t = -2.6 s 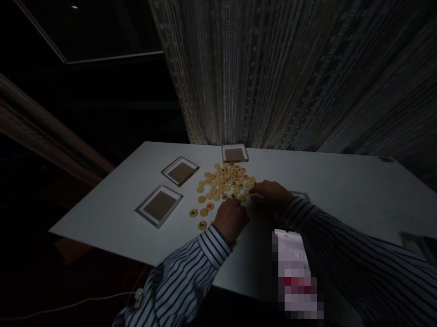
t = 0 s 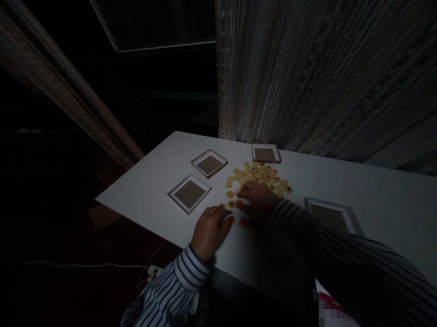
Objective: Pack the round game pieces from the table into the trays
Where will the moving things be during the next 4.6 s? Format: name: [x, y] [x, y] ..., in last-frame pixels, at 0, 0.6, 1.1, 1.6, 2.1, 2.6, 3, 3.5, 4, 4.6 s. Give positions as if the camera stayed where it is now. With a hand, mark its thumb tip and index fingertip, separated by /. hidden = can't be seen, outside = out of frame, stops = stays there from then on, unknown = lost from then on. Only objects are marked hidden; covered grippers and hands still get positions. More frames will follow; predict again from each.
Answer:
round wooden piece with black character: hidden hidden hidden [272, 198] [249, 207] hidden hidden hidden hidden [248, 208]
round wooden piece with red character: hidden hidden hidden hidden hidden hidden [281, 190] [288, 192] [302, 196] [336, 206]
left hand: [231, 219]/[233, 214] [247, 209]/[249, 205] [253, 207]/[255, 202] [277, 204]/[279, 196] [250, 208]/[247, 210] [249, 208]/[245, 211] [253, 208]/[250, 208] [288, 200]/[287, 190] [300, 204]/[301, 199] [336, 211]/[330, 203]
right hand: [239, 205]/[240, 198] [272, 204]/[270, 201] [274, 200]/[272, 197] [279, 198]/[276, 197] [287, 193]/[283, 194] [279, 197]/[281, 193] [281, 194]/[281, 194] [291, 190]/[286, 194] [306, 198]/[303, 197] [348, 210]/[330, 196]

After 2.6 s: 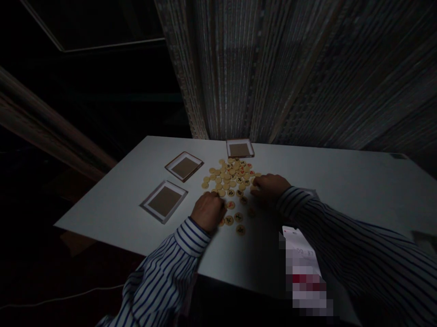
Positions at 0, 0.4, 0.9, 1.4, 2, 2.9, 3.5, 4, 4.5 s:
round wooden piece with red character: hidden [254, 183] [255, 186] [267, 188] [296, 193] hidden hidden hidden hidden
left hand: [224, 206]/[221, 210] [227, 206]/[225, 206] [255, 194]/[254, 184] [266, 196]/[268, 191] [296, 197]/[292, 191] [279, 200]/[280, 195] [282, 218]/[285, 213] [283, 222]/[288, 222] [244, 235]/[246, 230]
right hand: [252, 191]/[255, 186] [254, 188]/[254, 187] [257, 184]/[255, 188] [270, 190]/[269, 189] [304, 195]/[292, 184] [292, 205]/[293, 206] [290, 209]/[291, 214] [290, 208]/[291, 213] unknown

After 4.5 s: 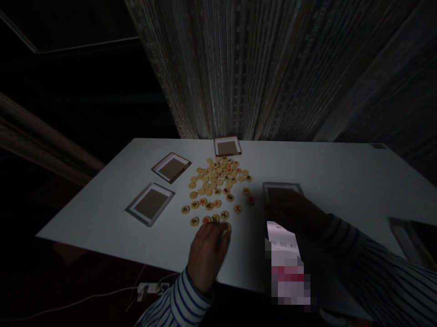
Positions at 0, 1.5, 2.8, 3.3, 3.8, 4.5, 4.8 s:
round wooden piece with red character: [246, 192] [257, 206] hidden hidden hidden hidden hidden
left hand: [227, 233]/[230, 227] [258, 204]/[261, 205] [270, 209]/[273, 205] [270, 209]/[273, 207] [239, 217]/[242, 211] [200, 212]/[205, 204] [204, 206]/[207, 200]

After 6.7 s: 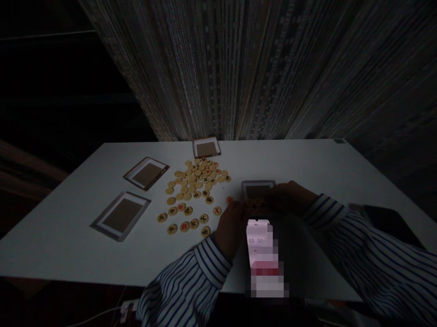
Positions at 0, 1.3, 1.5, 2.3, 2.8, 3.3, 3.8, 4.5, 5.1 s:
left hand: [248, 211]/[252, 206] [247, 212]/[252, 207] [247, 213]/[251, 210] [229, 238]/[234, 230] [192, 250]/[196, 244] [194, 252]/[198, 246] [194, 252]/[198, 246] [191, 250]/[194, 239] [187, 209]/[190, 195]
right hand: [270, 200]/[269, 204] [271, 195]/[265, 191] [284, 194]/[281, 187] [283, 201]/[279, 195] [258, 226]/[250, 222] [230, 245]/[223, 243] [230, 245]/[223, 243] [231, 238]/[228, 241] [222, 186]/[219, 183]

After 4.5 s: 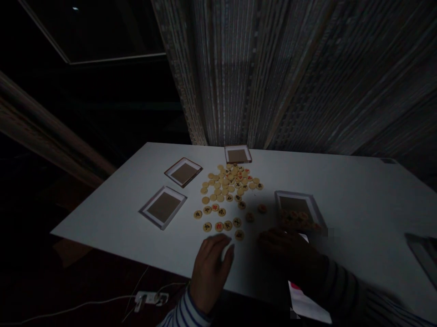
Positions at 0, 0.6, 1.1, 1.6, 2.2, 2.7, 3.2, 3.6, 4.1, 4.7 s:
round wooden piece with red character: hidden hidden hidden hidden [228, 189] [229, 197] [227, 208] hidden hidden hidden
left hand: [229, 250]/[231, 240] [225, 209]/[227, 197] [227, 184]/[228, 186] [228, 183]/[227, 186] [227, 193]/[229, 184] [229, 198]/[232, 197] [224, 203]/[229, 211] [200, 205]/[204, 200] [208, 199]/[211, 200] [199, 191]/[204, 201]
right hand: [267, 246]/[263, 249] [256, 193]/[252, 190] [245, 176]/[242, 174] [248, 178]/[245, 175] [255, 192]/[251, 190] [251, 200]/[248, 197] [230, 211]/[227, 205] [231, 209]/[236, 211] [232, 209]/[231, 203] [200, 202]/[199, 195]

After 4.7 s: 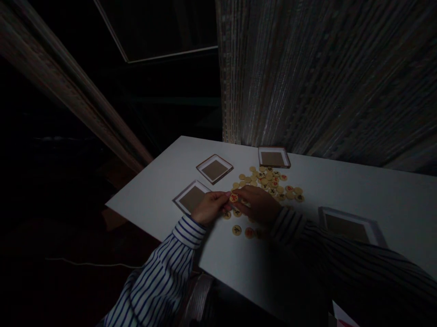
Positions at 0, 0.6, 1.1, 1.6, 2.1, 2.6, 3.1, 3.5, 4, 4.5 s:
round wooden piece with dark character: hidden hidden hidden hidden hidden hidden [260, 176] [259, 188] [236, 189] hidden
left hand: [233, 192]/[236, 203] [222, 195]/[225, 194] [237, 194]/[236, 196] [235, 187]/[237, 191] [226, 186]/[228, 194] [231, 185]/[232, 183] [243, 187]/[244, 184] [260, 193]/[260, 184] [236, 192]/[237, 187] [240, 192]/[239, 193]
right hand: [233, 203]/[231, 195] [230, 205]/[233, 203] [253, 195]/[253, 194] [244, 195]/[240, 186] [234, 195]/[235, 192] [256, 182]/[258, 180] [260, 180]/[259, 181] [259, 184]/[261, 193] [267, 185]/[265, 190] [276, 186]/[274, 183]

